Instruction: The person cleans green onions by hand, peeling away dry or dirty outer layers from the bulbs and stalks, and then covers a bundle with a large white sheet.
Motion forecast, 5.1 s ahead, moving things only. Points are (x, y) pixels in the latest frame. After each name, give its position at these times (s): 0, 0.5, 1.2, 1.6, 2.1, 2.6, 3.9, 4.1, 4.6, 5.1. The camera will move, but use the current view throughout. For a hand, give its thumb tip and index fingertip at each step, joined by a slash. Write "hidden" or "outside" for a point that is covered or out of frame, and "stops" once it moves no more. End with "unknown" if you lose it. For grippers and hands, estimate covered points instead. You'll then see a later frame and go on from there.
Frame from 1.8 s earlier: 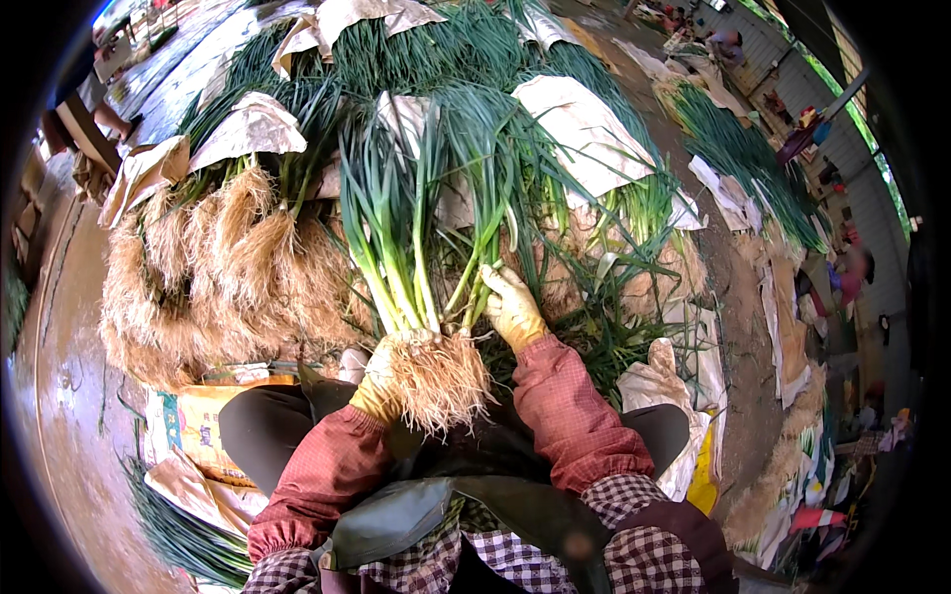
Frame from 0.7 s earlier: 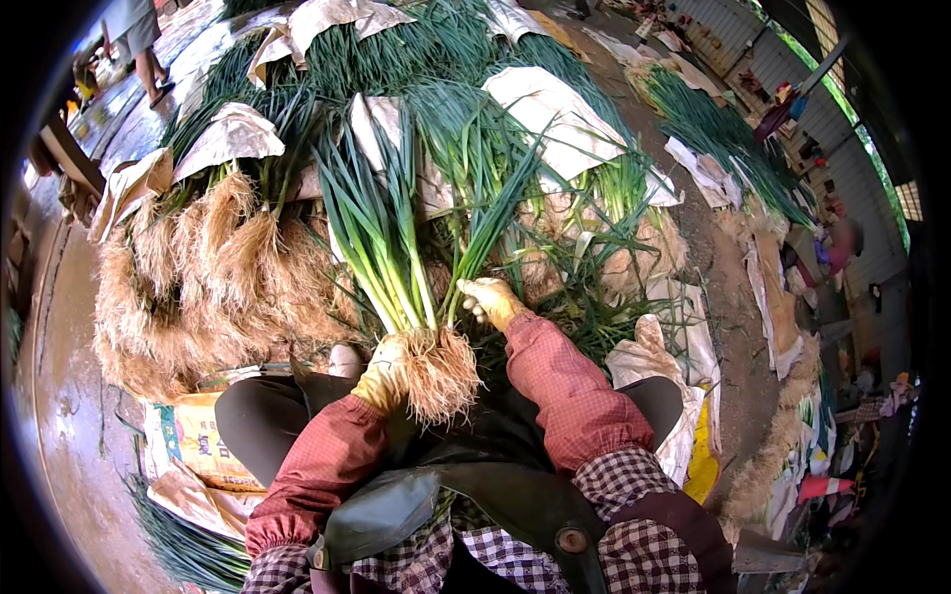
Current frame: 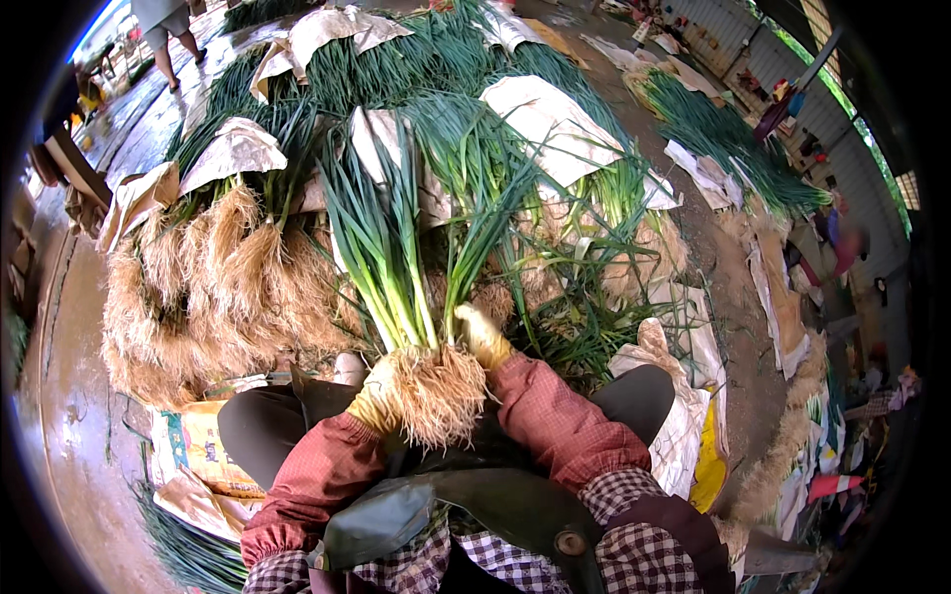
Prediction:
large bunch of green onions: (416, 290) (397, 302) (446, 264) (505, 232) (484, 249) (462, 265) (418, 270) (412, 272) (416, 279) (99, 273)
left hand: (419, 355)/(441, 348) (384, 363)/(416, 349) (423, 304)/(465, 284) (475, 324)/(501, 337) (334, 346)/(327, 326) (450, 384)/(441, 386) (388, 380)/(395, 386) (399, 402)/(394, 402) (235, 369)/(233, 352) (39, 378)/(30, 368)
right hand: (462, 291)/(452, 288) (500, 334)/(504, 329) (471, 236)/(419, 241) (495, 222)/(460, 225) (479, 236)/(465, 237) (475, 263)/(444, 270) (422, 320)/(413, 321) (405, 319)/(397, 319) (564, 219)/(554, 216) (674, 295)/(668, 300)

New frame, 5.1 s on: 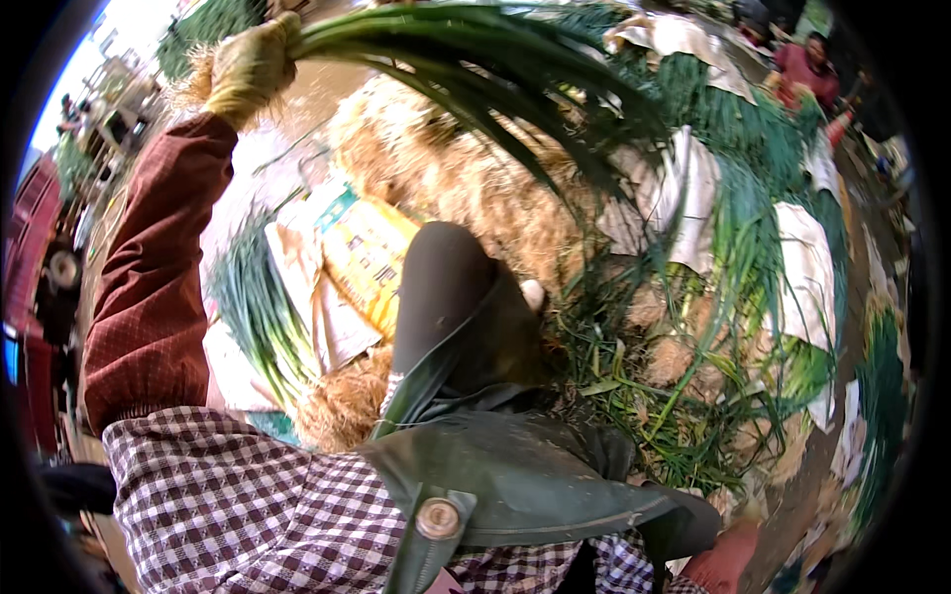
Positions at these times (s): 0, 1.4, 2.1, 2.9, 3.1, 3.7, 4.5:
large bunch of green onions: (423, 45) (259, 345) (272, 319) hidden hidden hidden (256, 285)
large white woven sack: (745, 567) (745, 567) (745, 567) (745, 567) (782, 588) (829, 414) (714, 286)
left hand: (285, 58)/(283, 45) (305, 375)/(274, 359) (306, 328)/(298, 334) (430, 283)/(428, 280) (449, 272)/(447, 270) (517, 139)/(518, 131) (609, 316)/(618, 283)
right hand: (763, 487)/(756, 487) (676, 360)/(678, 360) (732, 366)/(733, 357) (586, 523)/(582, 514) (609, 550)/(605, 542) (832, 374)/(834, 362) (638, 347)/(676, 329)

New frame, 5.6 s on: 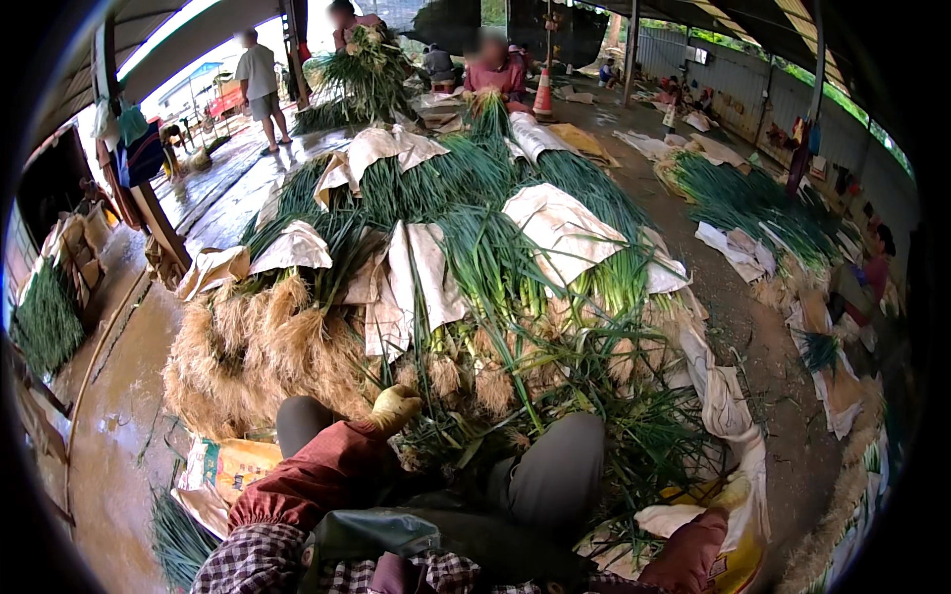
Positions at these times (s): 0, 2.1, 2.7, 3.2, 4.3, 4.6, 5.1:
large white woven sack: (731, 431) (133, 271) (196, 489) (214, 488) (230, 476) (232, 458) (251, 426)
heap of loose onion leaf scraps: (624, 423) (624, 423) (624, 423) (624, 423) (624, 423) (624, 423) (591, 434)
right hand: (767, 460)/(770, 459) (113, 277)/(112, 283) (231, 394)/(241, 397) (415, 318)/(417, 328) (442, 389)/(449, 387) (384, 422)/(379, 417) (570, 460)/(584, 452)

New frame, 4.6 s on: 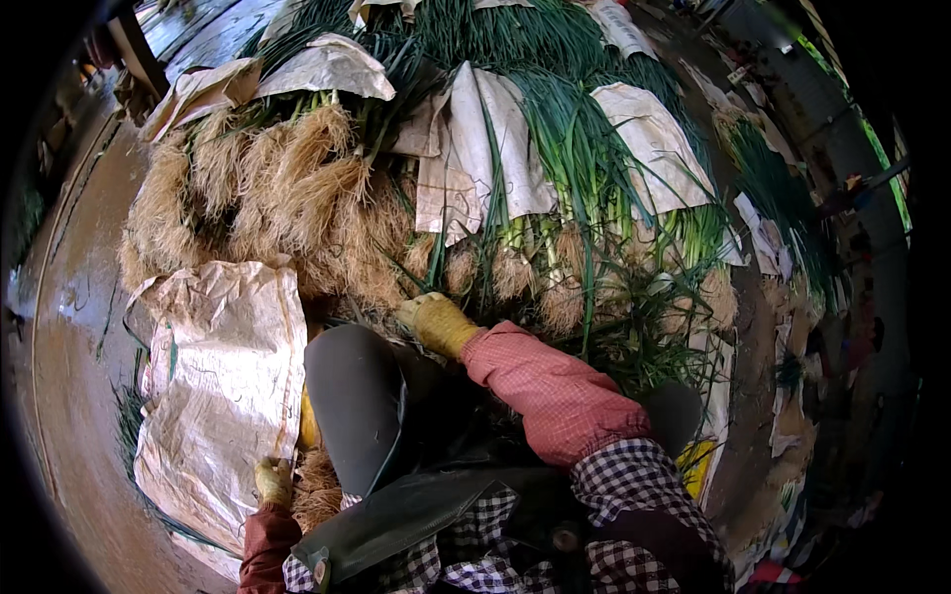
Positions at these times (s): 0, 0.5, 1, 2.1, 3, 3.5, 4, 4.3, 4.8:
large white woven sack: (220, 389) (472, 289) stops
yellow, purple and white printed sack: (695, 463) (695, 463) (695, 463) (695, 463) (666, 525) (744, 504) (781, 160) outside (209, 116)
heap of loose onion leaf scraps: (609, 349) (624, 358) (652, 364) (691, 387) (686, 363) stops
left hand: (283, 466)/(280, 470) (296, 470)/(290, 472) (343, 364)/(335, 365) (402, 363)/(394, 361) (410, 378)/(399, 375) (366, 398)/(358, 397) (338, 437)/(333, 436) (325, 435)/(324, 435) (193, 276)/(154, 267)
right hand: (414, 329)/(406, 319) (582, 390)/(594, 384) (601, 376)/(614, 362) (671, 378)/(675, 379) (642, 581)/(636, 574) (775, 530)/(775, 536) (804, 109)/(782, 95) outside (302, 101)/(324, 104)

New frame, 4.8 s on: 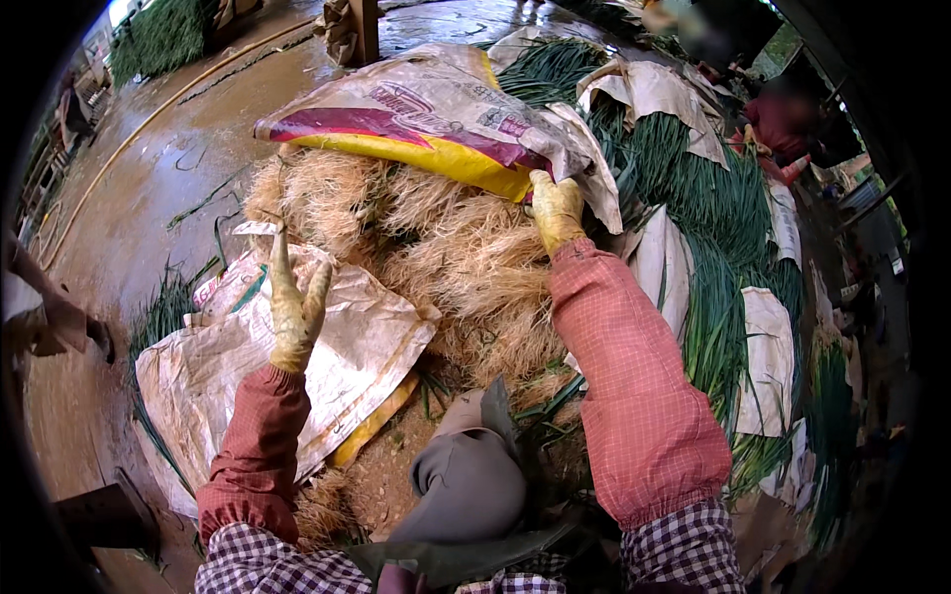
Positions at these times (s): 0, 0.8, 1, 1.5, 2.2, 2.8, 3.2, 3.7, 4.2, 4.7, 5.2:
yellow, purple and white printed sack: (431, 122) (505, 136) stops
small bunch of green onions: hidden (680, 365) (680, 365) (687, 354) (663, 372) (673, 388) (670, 393) (653, 391) (650, 380) (648, 397) (644, 385)
left hand: (326, 273)/(286, 235) (430, 236)/(425, 186) (532, 276)/(537, 244) (622, 422)/(622, 418) (633, 449)/(634, 444) (620, 425)/(615, 421) (603, 437)/(597, 424) (584, 424)/(593, 407) (613, 422)/(610, 425) (593, 431)/(586, 424) (607, 400)/(596, 409)
right hand: (525, 170)/(538, 183) (595, 446)/(593, 428) (579, 517)/(579, 512) (645, 400)/(652, 396) (647, 396)/(633, 394) (572, 450)/(572, 441) (619, 423)/(617, 418) (604, 446)/(600, 438) (622, 394)/(610, 397) (631, 390)/(626, 396) (615, 420)/(611, 408)

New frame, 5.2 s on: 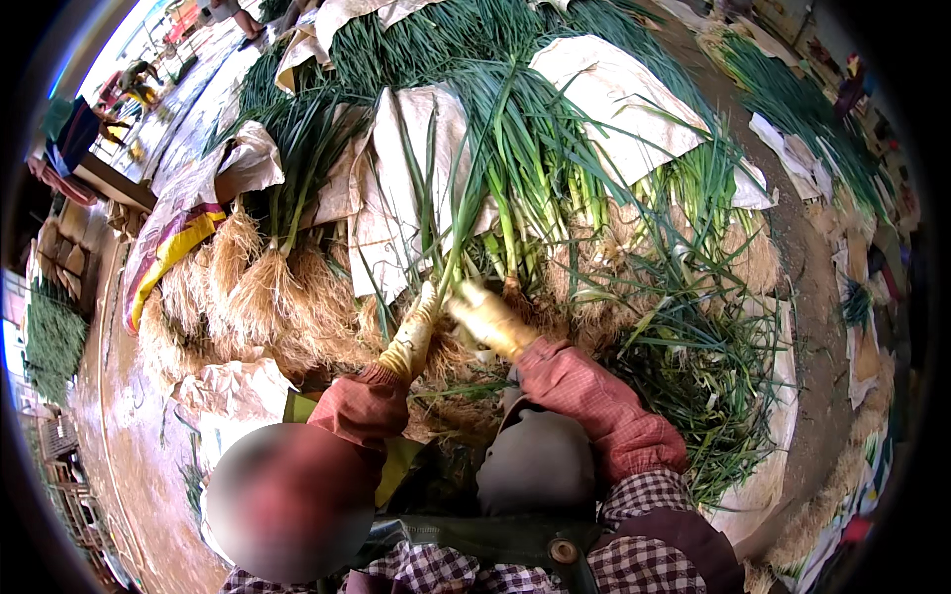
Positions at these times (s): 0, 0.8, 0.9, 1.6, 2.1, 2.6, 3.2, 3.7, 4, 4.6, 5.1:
small bunch of green onions: (455, 245) (425, 232) (448, 240) (454, 238) (429, 246) (437, 254) (440, 257) (427, 244) (419, 251) (402, 233) (429, 256)
left hand: (437, 288)/(452, 300) (422, 291)/(442, 295) (441, 304)/(454, 304) (449, 311)/(450, 311) (435, 307)/(446, 302) (452, 328)/(459, 320) (440, 333)/(451, 328) (441, 286)/(463, 279) (432, 303)/(449, 318) (431, 303)/(438, 298) (455, 321)/(444, 310)
right hand: (465, 298)/(460, 289) (465, 280)/(467, 285) (448, 294)/(442, 297) (563, 196)/(547, 199) (564, 403)/(573, 403) (445, 306)/(452, 316) (468, 241)/(471, 241) (499, 304)/(497, 288) (435, 354)/(443, 355) (484, 257)/(476, 264) (464, 265)/(471, 273)

